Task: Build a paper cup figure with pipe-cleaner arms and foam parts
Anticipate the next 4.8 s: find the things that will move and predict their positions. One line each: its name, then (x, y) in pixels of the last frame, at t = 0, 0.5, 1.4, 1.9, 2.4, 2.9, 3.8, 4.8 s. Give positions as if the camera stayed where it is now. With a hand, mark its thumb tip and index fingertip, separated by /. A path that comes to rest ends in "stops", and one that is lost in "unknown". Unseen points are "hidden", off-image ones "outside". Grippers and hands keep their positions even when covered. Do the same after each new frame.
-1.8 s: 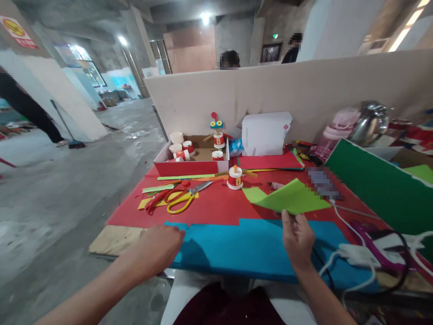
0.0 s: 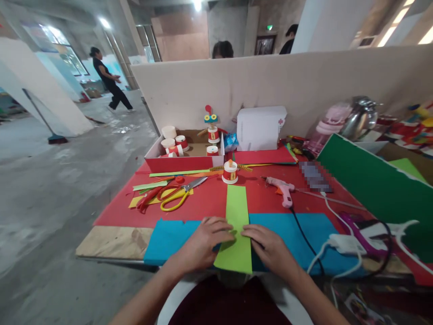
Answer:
light green paper sheet: (236, 231) (239, 220) (238, 225) (234, 189) (235, 192) (236, 193) (234, 194) (239, 176)
left hand: (224, 245)/(235, 238) (225, 221)/(223, 213) (231, 231)/(234, 235) (233, 192)/(221, 202) (235, 194)/(220, 203) (236, 189)/(221, 199) (232, 186)/(225, 190) (225, 181)/(228, 172)
right hand: (251, 237)/(238, 235) (247, 229)/(255, 244) (236, 205)/(241, 201) (243, 176)/(240, 176) (238, 176)/(239, 177) (236, 177)/(238, 177) (234, 178)/(235, 179) (256, 169)/(255, 169)

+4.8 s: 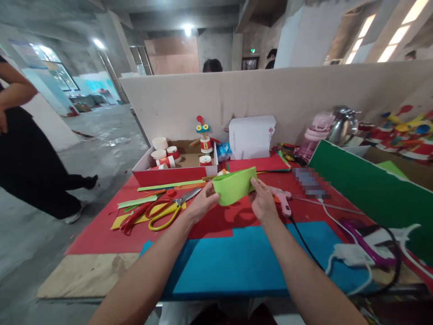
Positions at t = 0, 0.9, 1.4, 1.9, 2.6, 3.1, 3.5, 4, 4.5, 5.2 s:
light green paper sheet: (234, 186) (223, 187) (215, 183) (220, 185) (221, 188) stops
left hand: (220, 192)/(223, 182) (211, 182)/(206, 183) (231, 198)/(227, 188) (211, 182)/(210, 177) (215, 188)/(212, 187) (215, 189)/(214, 187) (211, 182)/(212, 189) (216, 187)/(213, 193) (212, 184)/(212, 186) (207, 179)/(202, 191)
right hand: (251, 178)/(250, 178) (239, 186)/(241, 189) (231, 188)/(229, 188) (234, 187)/(234, 189) (234, 188)/(236, 190) (236, 188)/(238, 190) (237, 187)/(240, 190) stops

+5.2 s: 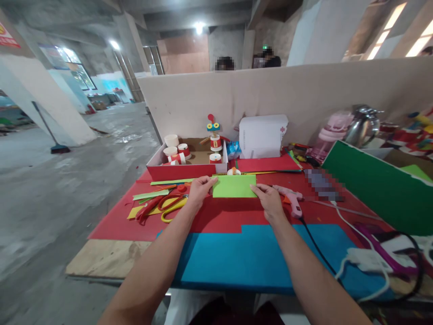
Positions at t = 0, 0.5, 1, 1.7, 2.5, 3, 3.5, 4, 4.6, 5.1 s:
light green paper sheet: (234, 186) (237, 184) (239, 182) (234, 188) (234, 197) (240, 182) (256, 185) (262, 184) stops
yellow and red handled scissors: (176, 203) (176, 203) (176, 203) (176, 203) (176, 203) (176, 203) (184, 202) (179, 202) (248, 252) (249, 248)
left hand: (218, 177)/(212, 188) (224, 181)/(220, 188) (227, 184)/(220, 194) (219, 177)/(219, 186) (223, 186)/(221, 188) (221, 178)/(220, 182) (177, 205)/(177, 203) (176, 218)/(170, 203) (255, 255)/(252, 255) (256, 252)/(251, 251)
right hand: (249, 184)/(250, 189) (251, 183)/(253, 189) (253, 183)/(255, 188) (248, 185)/(252, 192) (239, 186)/(238, 192) (230, 193)/(229, 190) (248, 189)/(253, 189) (254, 184)/(261, 192) stops

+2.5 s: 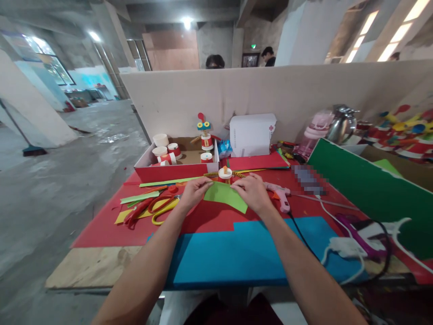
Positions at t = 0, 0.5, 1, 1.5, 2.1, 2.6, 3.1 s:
light green paper sheet: (225, 195) (231, 180) (246, 183) (252, 181) (253, 182) (253, 181) (249, 182)
yellow and red handled scissors: (166, 205) (166, 205) (175, 202) (169, 203) (235, 246) (236, 242) (237, 234)
left hand: (214, 184)/(213, 186) (212, 177)/(211, 181) (169, 206)/(169, 203) (167, 219)/(161, 205) (246, 250)/(243, 251) (247, 248)/(243, 247) (247, 239)/(243, 239)
right hand: (231, 184)/(230, 190) (221, 191)/(221, 188) (238, 187)/(244, 186) (244, 182)/(252, 189) (246, 182)/(252, 188) (246, 181)/(251, 188) (242, 182)/(247, 189)

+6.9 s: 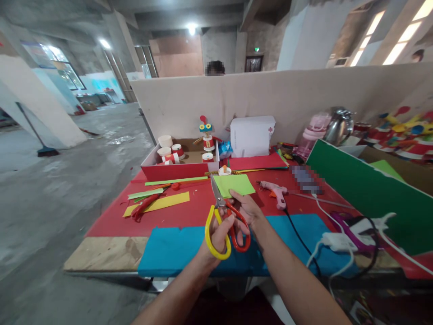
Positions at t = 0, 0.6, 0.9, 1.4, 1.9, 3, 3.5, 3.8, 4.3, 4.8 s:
light green paper sheet: (234, 185) (243, 180) (237, 183) (239, 182) (239, 181) (238, 184) (223, 191) (229, 185) (229, 188) (229, 190)
light green paper rectangle: hidden hidden hidden hidden hidden hidden hidden (213, 198) (171, 190) (175, 190)
yellow and red handled scissors: (223, 214) (177, 198) (177, 197) (178, 191) (162, 201) stops
left hand: (238, 213)/(239, 224) (172, 203)/(170, 200) (174, 200)/(173, 198) (174, 194)/(173, 192) (188, 195)/(197, 195) (181, 198)/(182, 202) (190, 192)/(195, 193) (215, 184)/(212, 193) (194, 174)/(195, 178) (224, 187)/(225, 187)
right hand: (229, 189)/(235, 194) (235, 183)/(240, 185) (230, 189)/(236, 187) (230, 189)/(236, 189) (231, 187)/(237, 190) (229, 190)/(234, 191) (220, 198)/(221, 192) (221, 197)/(221, 189) (227, 190)/(228, 186) (246, 178)/(235, 180)

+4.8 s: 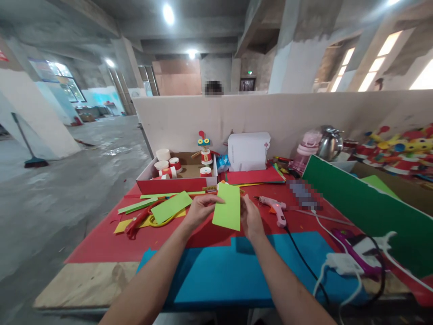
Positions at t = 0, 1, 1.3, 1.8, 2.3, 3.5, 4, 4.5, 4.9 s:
light green paper sheet: (227, 207) (232, 210) (234, 212) (223, 206) (225, 204) (224, 209) (222, 205) (222, 225) (220, 207)
left hand: (222, 203)/(223, 204) (227, 210)/(222, 214) (229, 219)/(224, 219) (217, 195)/(211, 203) (212, 190)/(214, 198) (222, 209)/(220, 208) (220, 205)/(220, 204) (221, 217)/(224, 219) (217, 205)/(219, 205)
right hand: (244, 194)/(233, 196) (235, 199)/(234, 196) (237, 199)/(236, 199) (234, 207)/(223, 196) (234, 207)/(226, 200) (229, 205)/(227, 205) (232, 204)/(231, 202) (222, 217)/(226, 217) (231, 200)/(232, 205)

